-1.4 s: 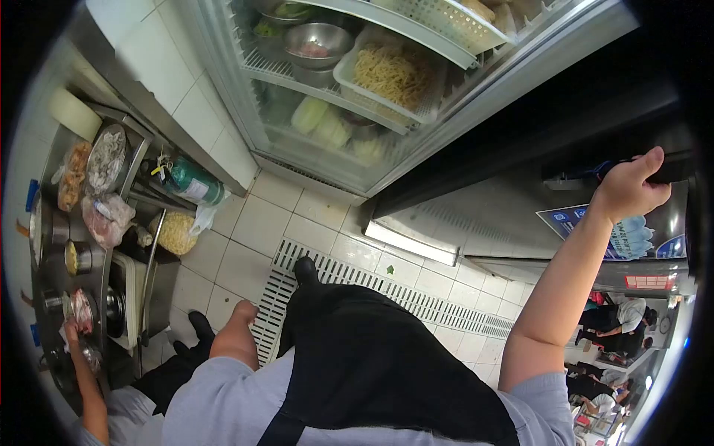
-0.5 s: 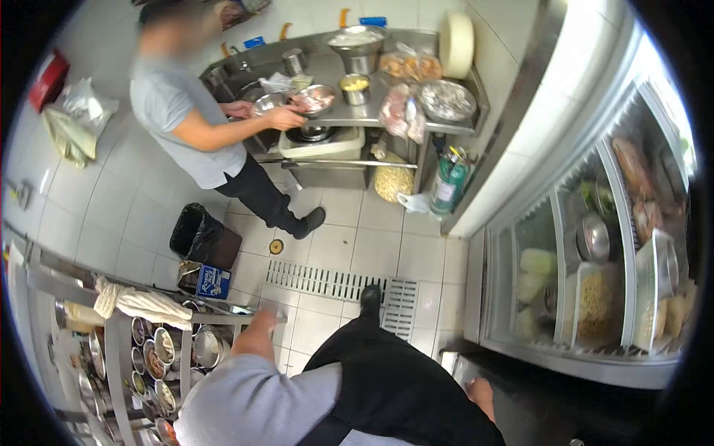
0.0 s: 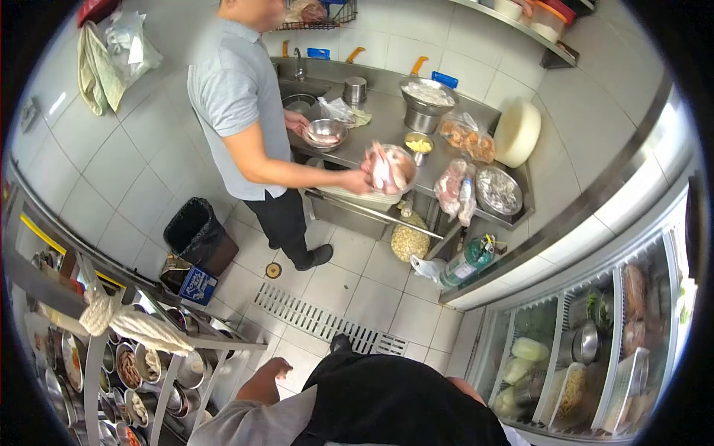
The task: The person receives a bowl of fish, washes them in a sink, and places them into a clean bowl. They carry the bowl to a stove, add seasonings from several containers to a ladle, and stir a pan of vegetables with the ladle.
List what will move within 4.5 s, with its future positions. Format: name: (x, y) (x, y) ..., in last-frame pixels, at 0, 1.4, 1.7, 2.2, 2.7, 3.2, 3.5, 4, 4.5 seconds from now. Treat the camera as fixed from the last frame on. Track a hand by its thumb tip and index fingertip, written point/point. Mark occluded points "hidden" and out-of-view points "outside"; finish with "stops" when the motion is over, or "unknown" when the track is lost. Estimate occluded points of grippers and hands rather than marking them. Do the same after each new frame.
steel bowl full of pink fish: (388, 169) (369, 257) (345, 248) (355, 186) (346, 140) (341, 125) stops
small pink fish: hidden hidden hidden (357, 154) (348, 109) (341, 74) (348, 83) hidden hidden
left hand: (293, 365)/(289, 368) (390, 234)/(366, 213) (350, 222)/(322, 208) (354, 161)/(343, 146) (346, 112)/(341, 103) (346, 75)/(336, 72) (339, 72)/(334, 74) (352, 93)/(349, 91) (335, 93)/(333, 92)
right hand: (440, 386)/(444, 377) (405, 251)/(386, 233) (370, 238)/(357, 226) (369, 179)/(365, 170) (363, 128)/(356, 125) (359, 110)/(353, 110) (362, 106)/(358, 105) stops

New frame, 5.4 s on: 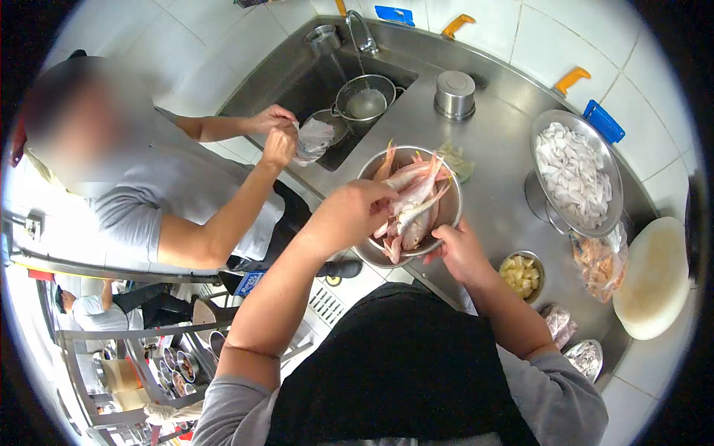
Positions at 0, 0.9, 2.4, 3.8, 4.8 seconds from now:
steel bowl full of pink fish: (409, 202) (399, 209) (391, 190) (390, 206) (489, 217)
steel bowl with a few fish: (382, 253) hidden hidden hidden (398, 215)
left hand: (390, 209)/(392, 196) (377, 203)/(390, 193) (377, 250)/(381, 232) (380, 213)/(383, 213) (377, 224)/(378, 230)
right hand: (435, 226)/(430, 203) (426, 230)/(420, 209) (420, 217)/(416, 195) (417, 225)/(413, 203) (504, 250)/(504, 234)

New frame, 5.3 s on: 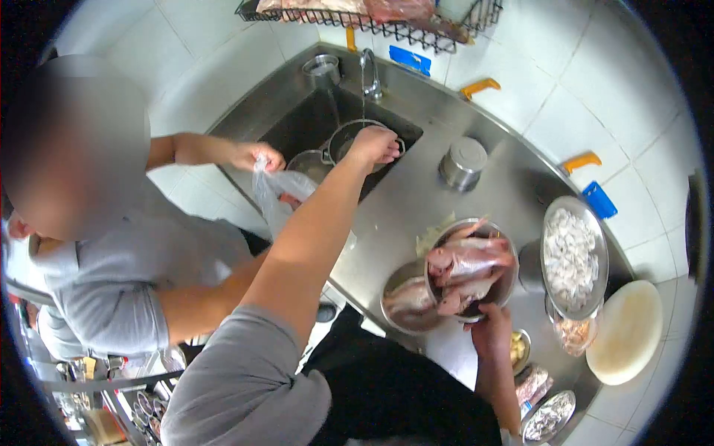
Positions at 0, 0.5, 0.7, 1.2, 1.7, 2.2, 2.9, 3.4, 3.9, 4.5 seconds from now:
steel bowl full of pink fish: (471, 270) (443, 250) (429, 220) (382, 131) (380, 118) (375, 126) (378, 126) (374, 122) (373, 125) (380, 132)
left hand: (395, 131)/(395, 133) (373, 91)/(363, 90) (374, 88)/(372, 89) (374, 78)/(378, 86) (387, 122)/(397, 105) (392, 134)/(382, 114) (388, 126)/(372, 116) (382, 120)/(372, 109) (383, 119)/(374, 118) (386, 126)/(386, 125)
right hand: (484, 302)/(481, 290) (449, 279)/(454, 266) (438, 244)/(441, 238) (389, 140)/(394, 137) (388, 125)/(394, 121) (386, 132)/(392, 125) (386, 132)/(392, 127) (380, 128)/(386, 122) (382, 131)/(389, 127) (390, 136)/(397, 133)

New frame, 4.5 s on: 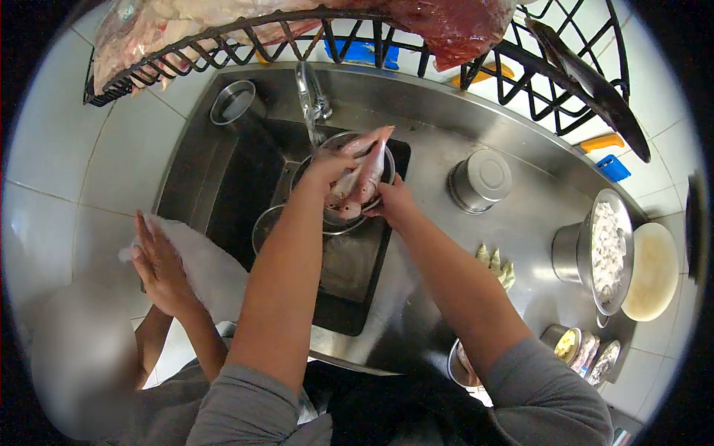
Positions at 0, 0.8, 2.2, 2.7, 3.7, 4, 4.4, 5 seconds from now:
steel bowl full of pink fish: (354, 175) (435, 241) (465, 258) stops
small pink fish: hidden (417, 186) (456, 225) (469, 231) (468, 220) (475, 207) (478, 223) hidden
left hand: (356, 161)/(351, 154) (447, 224)/(438, 207) (437, 223)/(446, 207) (463, 229)/(450, 224) (464, 217)/(448, 214) (484, 210)/(472, 208) (467, 234)/(459, 225) (467, 262)/(460, 257)
right hand: (372, 180)/(375, 166) (454, 254)/(453, 241) (470, 234)/(470, 217) (479, 237)/(481, 227) (480, 236)/(477, 231) (477, 221)/(478, 218) (485, 234)/(487, 227) (465, 266)/(474, 251)

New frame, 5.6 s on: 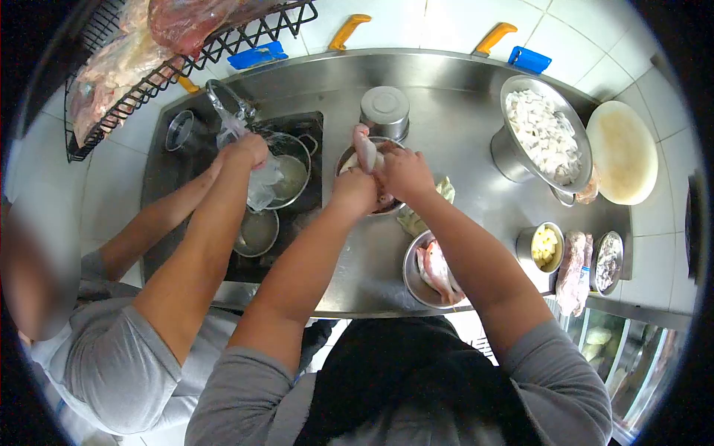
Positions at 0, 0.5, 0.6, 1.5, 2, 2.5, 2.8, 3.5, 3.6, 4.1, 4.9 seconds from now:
left hand: (380, 191)/(370, 179) (375, 191)/(372, 178) (371, 191)/(370, 177) (332, 163)/(335, 158) (349, 155)/(356, 148) (347, 150)/(348, 135) (350, 147)/(349, 136) (350, 154)/(355, 149) (352, 154)/(357, 148) (358, 154)/(357, 143) (382, 184)/(379, 155)
right hand: (382, 169)/(389, 161) (382, 151)/(389, 148) (401, 156)/(399, 147) (363, 159)/(364, 157) (367, 164)/(367, 144) (368, 149)/(369, 135) (372, 160)/(378, 139) (373, 157)/(379, 138) (374, 157)/(378, 138) (380, 159)/(384, 140) (412, 158)/(420, 151)

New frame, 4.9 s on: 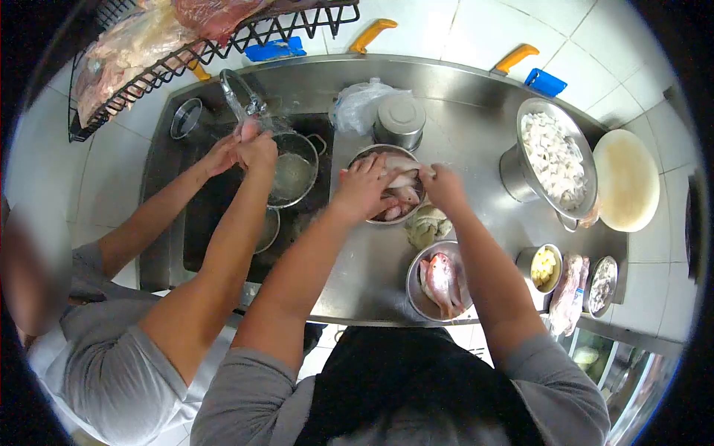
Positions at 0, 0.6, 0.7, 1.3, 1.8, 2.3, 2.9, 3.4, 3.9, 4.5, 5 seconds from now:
steel bowl full of pink fish: (386, 184) (367, 190) (355, 190) (322, 174) (318, 177) (345, 192) (548, 345) (527, 439) outside outside outside
small pink fish: hidden hidden hidden hidden hidden hidden (581, 369) (536, 444) outside outside outside
left hand: (392, 194)/(392, 165) (391, 195)/(373, 154) (379, 190)/(355, 155) (291, 139)/(274, 126) (259, 119)/(253, 114) (367, 186)/(337, 155) (573, 360)/(590, 346) (534, 443)/(541, 437) outside outside outside
right hand: (423, 170)/(432, 164) (389, 195)/(390, 177) (376, 190)/(380, 167) (314, 187)/(305, 149) (303, 185)/(304, 159) (368, 197)/(374, 169) (546, 377)/(558, 357) outside outside outside outside

